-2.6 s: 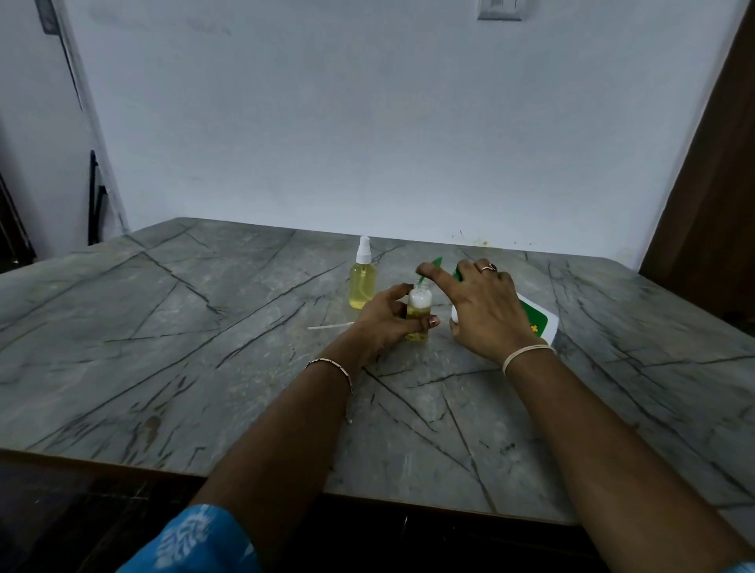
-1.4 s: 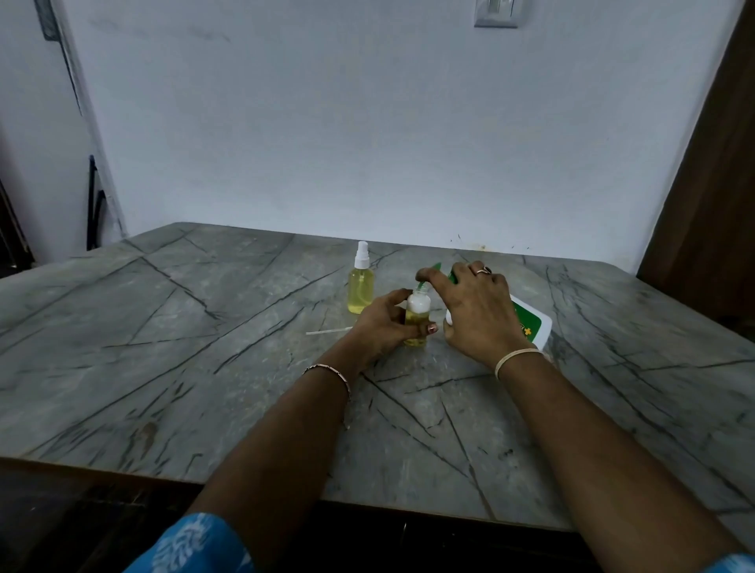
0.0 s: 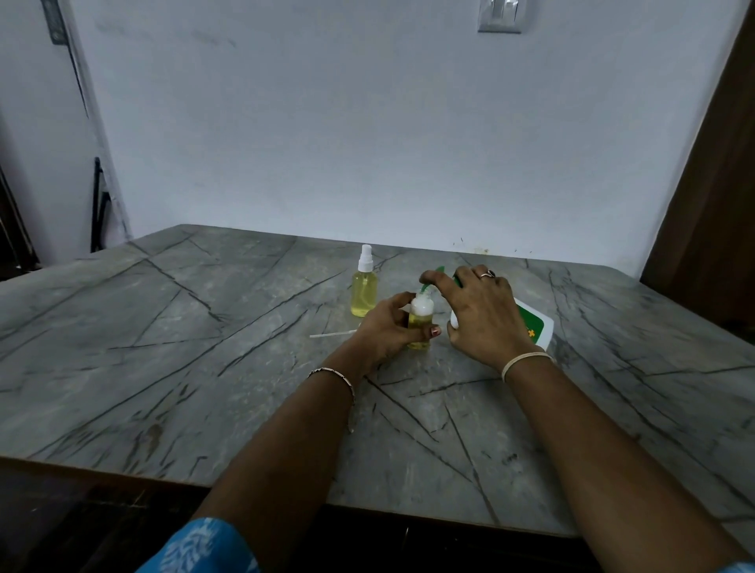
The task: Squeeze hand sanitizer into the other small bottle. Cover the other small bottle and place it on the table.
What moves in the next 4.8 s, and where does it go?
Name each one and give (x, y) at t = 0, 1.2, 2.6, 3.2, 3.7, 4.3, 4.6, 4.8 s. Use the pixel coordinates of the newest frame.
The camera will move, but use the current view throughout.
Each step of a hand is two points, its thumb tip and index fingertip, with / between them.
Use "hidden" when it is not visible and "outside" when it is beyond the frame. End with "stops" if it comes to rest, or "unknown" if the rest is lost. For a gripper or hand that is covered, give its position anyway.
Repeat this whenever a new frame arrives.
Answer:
white sanitizer bottle with green pump: (504, 314) (501, 314) (505, 313) (505, 313) (504, 312) (493, 297) (499, 296) (506, 297)
right hand: (447, 321)/(428, 272) (448, 319)/(430, 274) (451, 320)/(429, 269) (452, 320)/(429, 270) (457, 315)/(435, 251) (470, 281)/(494, 235) (484, 277)/(500, 245) (491, 278)/(515, 245)

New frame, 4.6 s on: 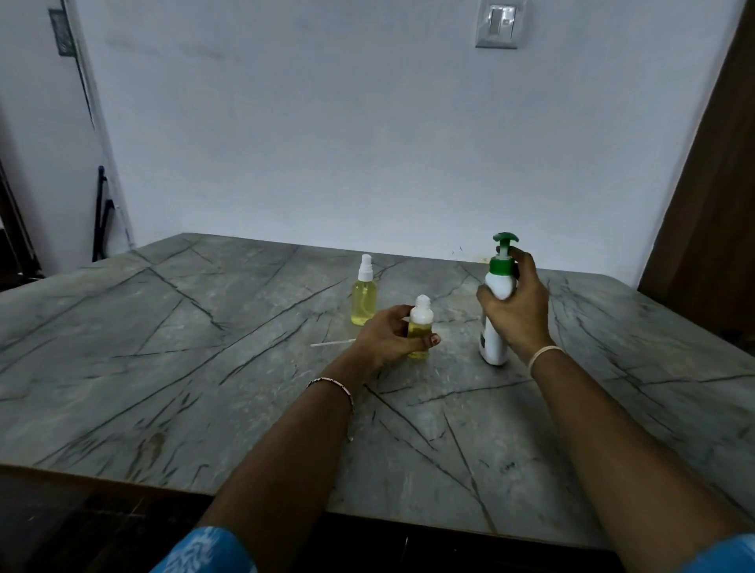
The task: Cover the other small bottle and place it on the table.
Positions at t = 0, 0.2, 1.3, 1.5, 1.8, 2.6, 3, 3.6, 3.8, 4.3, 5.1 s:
small clear bottle with foamy yellow liquid: (420, 328) (420, 328) (405, 340) (382, 345) (365, 349) (360, 352) (361, 352) (361, 350) (362, 350) (379, 340) (389, 332)
blue spray cap with dip tube: (342, 341) (342, 341) hidden hidden (387, 347) (430, 295) (428, 253) (383, 282) (371, 294) (380, 291) (391, 285)
left hand: (445, 341)/(427, 317) (445, 342)/(425, 319) (418, 356)/(410, 335) (393, 360)/(391, 336) (374, 367)/(372, 338) (364, 373)/(359, 340) (367, 371)/(358, 337) (368, 370)/(357, 336) (366, 366)/(358, 335) (384, 351)/(377, 326) (398, 338)/(393, 317)
right hand: (482, 287)/(498, 256) (489, 288)/(512, 256) (439, 321)/(422, 305) (404, 348)/(397, 315) (382, 355)/(374, 327) (424, 298)/(426, 292) (420, 244)/(419, 258) (369, 290)/(379, 286) (362, 304)/(365, 291) (381, 296)/(374, 271) (394, 294)/(388, 277)

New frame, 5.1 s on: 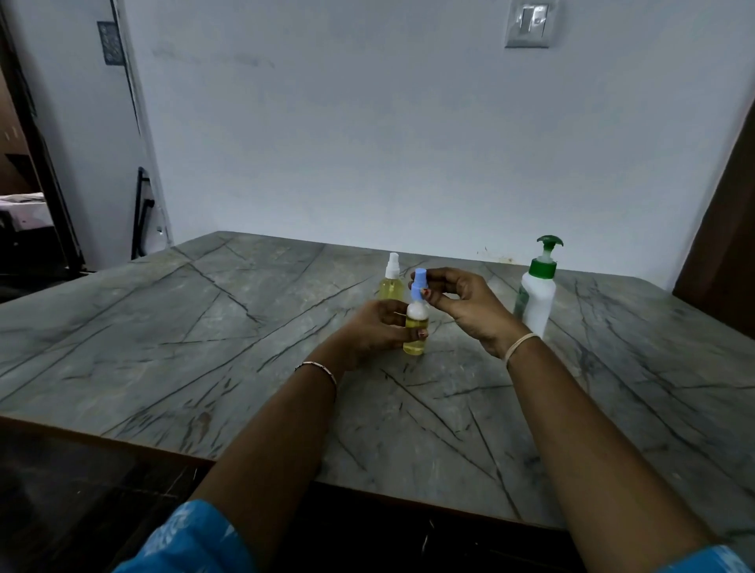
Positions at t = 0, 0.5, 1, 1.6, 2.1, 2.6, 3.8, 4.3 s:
right hand: (422, 292)/(416, 275) (424, 294)/(420, 276) (411, 300)/(425, 288) (413, 295)/(421, 282) (439, 281)/(426, 276) (408, 295)/(414, 282) (418, 297)/(414, 279) (417, 300)/(418, 282)

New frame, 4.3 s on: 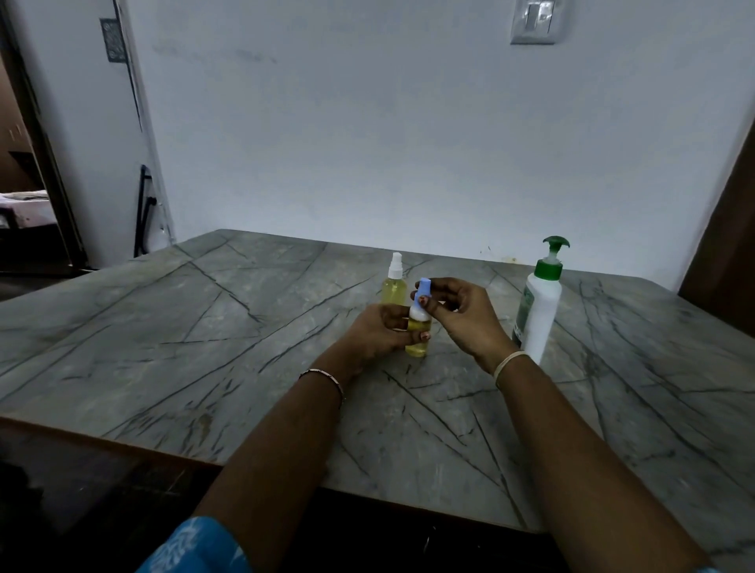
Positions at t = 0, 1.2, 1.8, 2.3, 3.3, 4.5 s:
small clear bottle with foamy yellow liquid: (418, 331) (420, 329) (420, 327) (421, 326) (430, 320) (431, 313)
blue spray cap with dip tube: (422, 291) (425, 290) (425, 289) (422, 291) (434, 287) (435, 280)
small yellow spray bottle with white cap: (394, 289) (394, 289) (394, 289) (394, 289) (394, 289) (372, 294)
left hand: (425, 339)/(424, 318) (434, 336)/(421, 316) (435, 334)/(420, 316) (431, 332)/(415, 315) (401, 313)/(372, 289) (386, 310)/(360, 293)
right hand: (420, 300)/(421, 282) (416, 298)/(424, 282) (416, 297)/(425, 281) (409, 314)/(425, 290) (415, 326)/(429, 305) (419, 323)/(429, 308)

